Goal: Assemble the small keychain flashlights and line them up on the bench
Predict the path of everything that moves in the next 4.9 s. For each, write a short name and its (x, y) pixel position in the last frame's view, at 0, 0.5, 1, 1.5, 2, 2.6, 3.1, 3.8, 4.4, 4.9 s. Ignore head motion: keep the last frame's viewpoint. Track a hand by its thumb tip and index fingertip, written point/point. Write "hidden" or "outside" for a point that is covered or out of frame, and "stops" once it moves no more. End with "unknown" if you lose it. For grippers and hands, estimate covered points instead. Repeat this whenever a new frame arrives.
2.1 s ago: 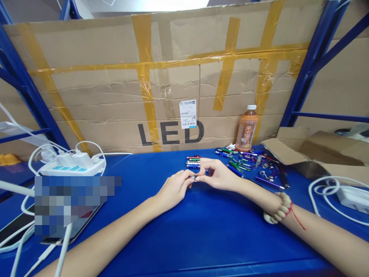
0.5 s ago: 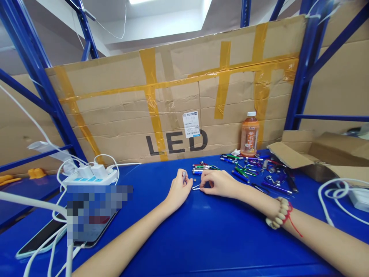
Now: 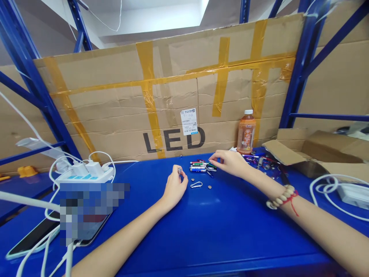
small blue keychain flashlight: (181, 176) (181, 174) (188, 179) (177, 174) (175, 173) (174, 171) (178, 173) (179, 175) stops
small metal flashlight part: (178, 156) (178, 156) (178, 156) (178, 156) (178, 156) (179, 156) (201, 161) (210, 155) (187, 159) (182, 175)
left hand: (185, 176)/(183, 174) (185, 179)/(186, 175) (189, 181)/(193, 180) (179, 176)/(179, 174) (178, 175)/(176, 173) (177, 174)/(176, 173) (180, 175)/(180, 175) (184, 177)/(181, 179) (186, 178)/(182, 182) (189, 178)/(187, 181)
right hand: (211, 161)/(211, 163) (209, 172)/(210, 170) (216, 162)/(214, 163) (188, 164)/(187, 161) (174, 156)/(178, 154) (179, 163)/(179, 159) (201, 162)/(202, 162) (211, 158)/(209, 158) (187, 160)/(189, 161) (182, 177)/(182, 177)

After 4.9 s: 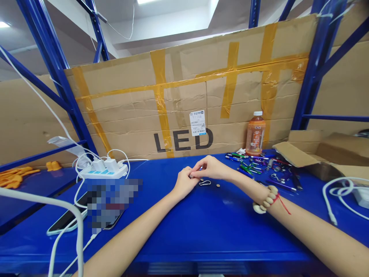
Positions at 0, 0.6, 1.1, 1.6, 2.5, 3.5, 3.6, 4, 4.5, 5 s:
left hand: (197, 176)/(196, 178) (192, 177)/(193, 179) (187, 173)/(190, 176) (186, 177)/(191, 176) (185, 173)/(188, 171) (190, 175)/(192, 175) (190, 175)/(193, 175) (191, 176)/(192, 175) (186, 173)/(186, 176) (194, 173)/(189, 183)
right hand: (192, 175)/(191, 174) (190, 176)/(189, 177) (191, 180)/(192, 176) (196, 181)/(194, 179) (191, 181)/(192, 182) (191, 169)/(192, 172) (190, 170)/(192, 173) (190, 173)/(189, 175) (197, 169)/(196, 169) (199, 177)/(198, 175)

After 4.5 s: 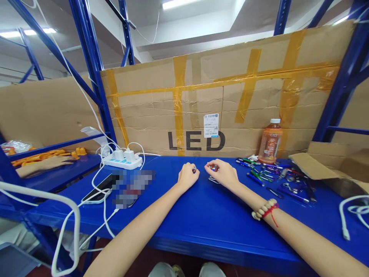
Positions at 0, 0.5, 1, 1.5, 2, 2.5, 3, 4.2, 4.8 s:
left hand: (196, 170)/(196, 174) (203, 171)/(198, 180) (203, 167)/(199, 180) (201, 166)/(197, 179) (199, 170)/(197, 176) (200, 171)/(199, 175) (198, 173)/(201, 177) (202, 174)/(198, 179) (211, 175)/(199, 179)
right hand: (207, 168)/(206, 168) (208, 176)/(207, 174) (206, 176)/(205, 173) (208, 177)/(205, 176) (208, 175)/(204, 175) (206, 174)/(204, 173) (202, 170)/(200, 170) (204, 166)/(205, 172) (210, 162)/(211, 171)

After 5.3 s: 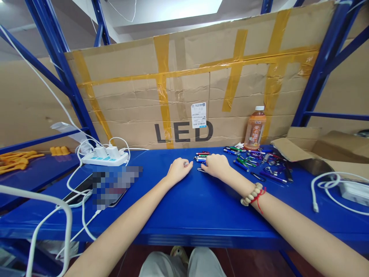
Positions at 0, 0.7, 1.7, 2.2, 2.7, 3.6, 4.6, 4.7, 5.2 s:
left hand: (192, 162)/(184, 169) (189, 161)/(184, 169) (187, 153)/(184, 162) (189, 156)/(185, 161) (191, 160)/(191, 162) (191, 159)/(189, 160) (188, 157)/(187, 161) (187, 157)/(186, 161) (188, 159)/(186, 164)
right hand: (202, 164)/(207, 165) (191, 171)/(193, 172) (192, 169)/(194, 169) (195, 166)/(192, 166) (190, 157)/(190, 158) (206, 153)/(206, 154) (189, 172)/(186, 166) (188, 172)/(185, 168) (192, 170)/(191, 171)

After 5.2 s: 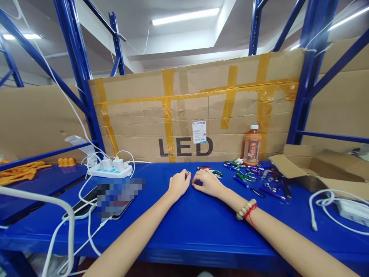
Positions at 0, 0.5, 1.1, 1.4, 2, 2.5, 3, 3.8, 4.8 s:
small blue keychain flashlight: (186, 175) (187, 177) (188, 176) (188, 177) (189, 177) (189, 178) (191, 181) (195, 185) (194, 182)
left hand: (189, 173)/(188, 178) (190, 174)/(189, 178) (190, 175)/(189, 179) (190, 175)/(190, 179) (191, 176)/(190, 179) (192, 176)/(190, 182) (193, 179)/(192, 187) (196, 185)/(195, 190) (197, 181)/(193, 188)

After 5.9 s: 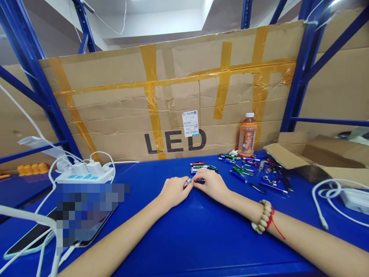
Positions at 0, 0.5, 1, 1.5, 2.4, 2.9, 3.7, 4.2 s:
small blue keychain flashlight: (188, 183) (189, 182) (189, 185) (189, 184) (189, 184) (180, 177) (186, 178) (187, 175)
left hand: (191, 181)/(187, 189) (191, 182)/(187, 190) (192, 185)/(189, 190) (191, 185)/(189, 189) (191, 184)/(189, 190) (188, 173)/(182, 185) (187, 181)/(185, 184) (191, 178)/(187, 179)
right hand: (193, 183)/(191, 183) (194, 183)/(191, 184) (195, 184)/(189, 185) (195, 184)/(189, 184) (195, 184)/(191, 186) (192, 184)/(190, 186) (192, 173)/(190, 173) (192, 173)/(190, 173)

